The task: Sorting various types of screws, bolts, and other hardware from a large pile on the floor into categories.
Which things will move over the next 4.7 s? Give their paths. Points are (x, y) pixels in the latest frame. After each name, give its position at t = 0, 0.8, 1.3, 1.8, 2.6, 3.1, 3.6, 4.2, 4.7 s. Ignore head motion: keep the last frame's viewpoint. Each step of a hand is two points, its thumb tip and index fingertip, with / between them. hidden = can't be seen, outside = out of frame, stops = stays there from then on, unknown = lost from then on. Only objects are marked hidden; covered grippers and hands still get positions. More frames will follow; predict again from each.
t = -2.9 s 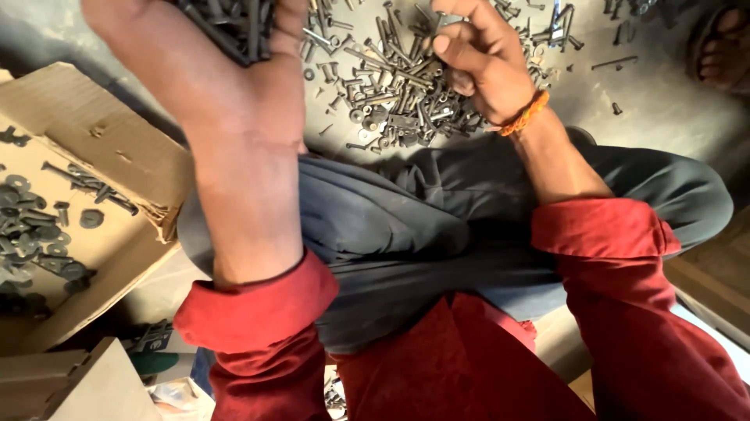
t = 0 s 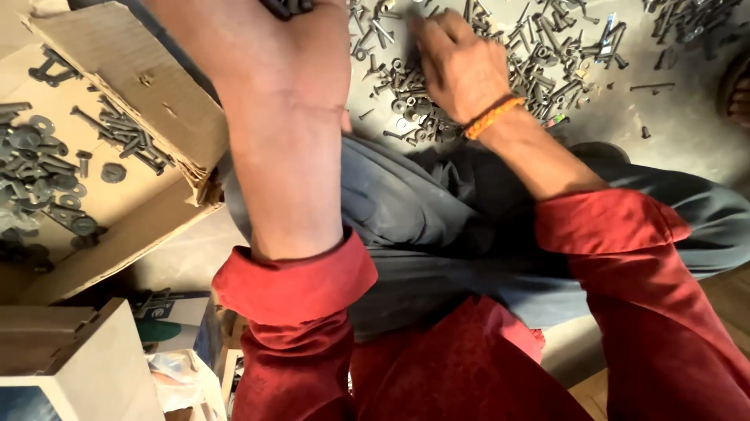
handful of long dark bolts: (287, 7) (244, 4) (247, 8) (286, 6) hidden hidden hidden (283, 18) outside
right hand: (426, 54)/(412, 21) (396, 66)/(399, 50) (361, 52)/(354, 9) (433, 62)/(434, 44) (409, 77)/(406, 54) (485, 46)/(481, 18) (480, 62)/(474, 35) (454, 40)/(455, 15) (433, 42)/(425, 5)

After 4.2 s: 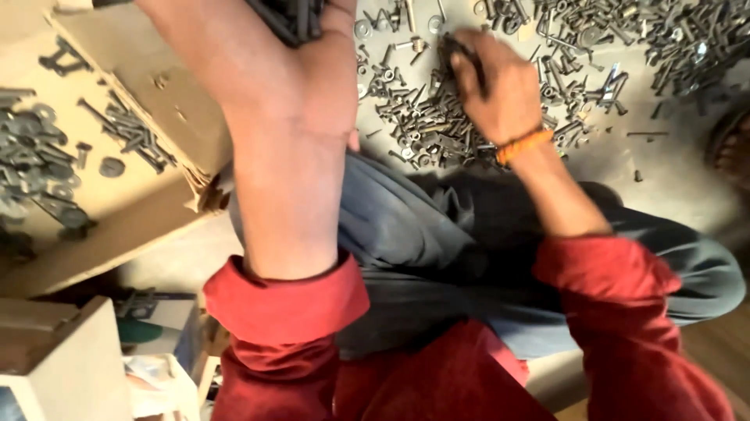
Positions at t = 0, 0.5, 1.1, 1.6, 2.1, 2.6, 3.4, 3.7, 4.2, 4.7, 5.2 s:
handful of long dark bolts: (291, 18) outside hidden hidden outside outside outside outside outside outside outside
few dark screws: (466, 58) hidden hidden hidden (513, 88) (584, 10) (434, 139) (405, 164) (400, 147) (385, 142) (384, 138)
right hand: (459, 57)/(461, 33) (438, 56)/(433, 19) (435, 49)/(421, 22) (424, 58)/(430, 44) (475, 78)/(484, 80) outside (417, 134)/(408, 130) (395, 149)/(385, 147) (389, 140)/(382, 135) (378, 139)/(368, 130) (372, 131)/(365, 123)

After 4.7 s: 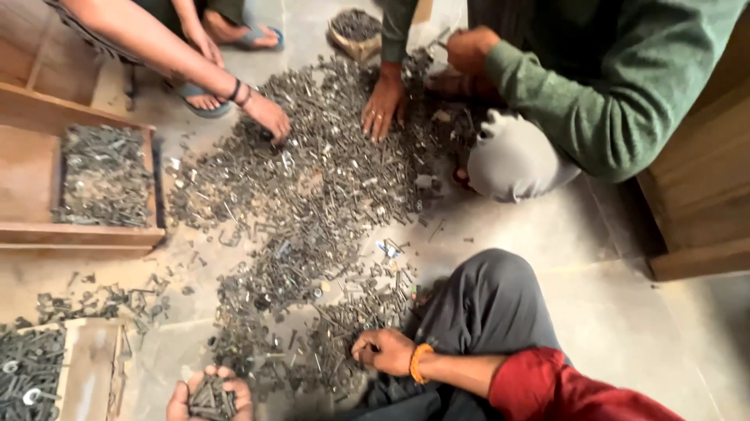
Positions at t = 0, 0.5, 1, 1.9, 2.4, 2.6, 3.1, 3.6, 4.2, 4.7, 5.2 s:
handful of long dark bolts: (211, 398) (199, 403) (191, 391) (206, 403) (204, 401) (200, 398) (209, 398) (198, 401) (200, 403) (204, 400) (206, 398)
few dark screws: (369, 349) (362, 351) (352, 350) (365, 356) (365, 358) (361, 354) (358, 311) hidden hidden hidden hidden
left hand: (181, 384)/(201, 376) (166, 393)/(183, 390) (158, 383)/(176, 378) (171, 395)/(188, 385) (170, 392)/(186, 381) (164, 390)/(183, 380) (173, 391)/(192, 380) (163, 396)/(183, 386) (165, 394)/(183, 385) (169, 392)/(187, 380) (170, 389)/(187, 374)
right hand: (362, 354)/(357, 354) (350, 359)/(348, 356) (339, 365)/(339, 363) (352, 366)/(354, 362) (353, 367)/(353, 362) (349, 366)/(350, 360) (332, 333)/(334, 284) (360, 392)/(357, 377) (362, 390)/(355, 377) stops

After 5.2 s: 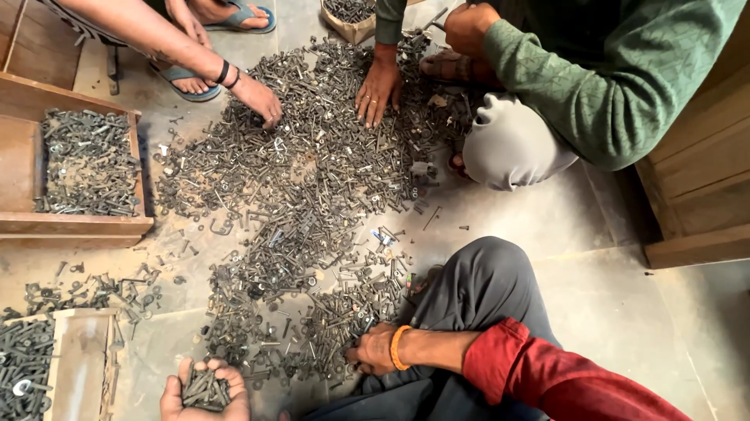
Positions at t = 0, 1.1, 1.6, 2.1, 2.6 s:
handful of long dark bolts: (204, 388) (208, 380) (213, 375) (224, 368) (222, 366)
few dark screws: hidden (394, 237) (394, 246) (348, 303) (379, 326)
left hand: (167, 381)/(183, 366) (171, 361)/(187, 364) (182, 353)/(191, 358) (193, 353)/(200, 345) (195, 353)/(195, 338)
right hand: (362, 373)/(355, 360) (361, 242)/(390, 202) (361, 250)/(388, 209) (343, 310)/(341, 296) (375, 334)/(373, 324)

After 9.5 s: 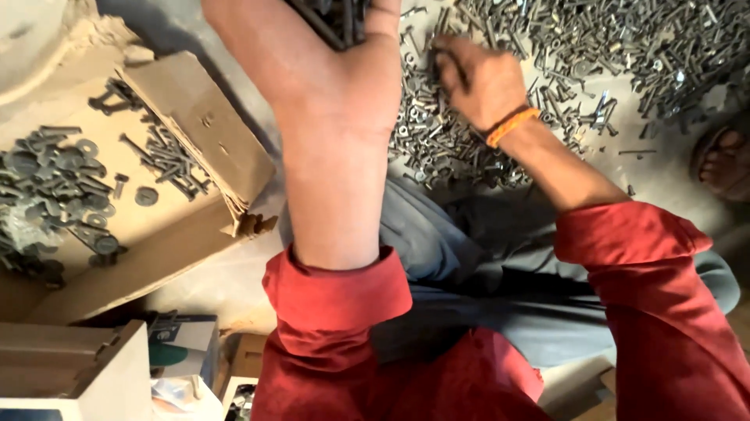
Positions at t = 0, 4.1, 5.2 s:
handful of long dark bolts: (336, 19) outside (409, 192)
single dark bolt: hidden (497, 145) (435, 151)
left hand: outside outside (400, 120)/(432, 147)
right hand: (444, 62)/(438, 37) (517, 146)/(502, 114) (447, 140)/(436, 123)

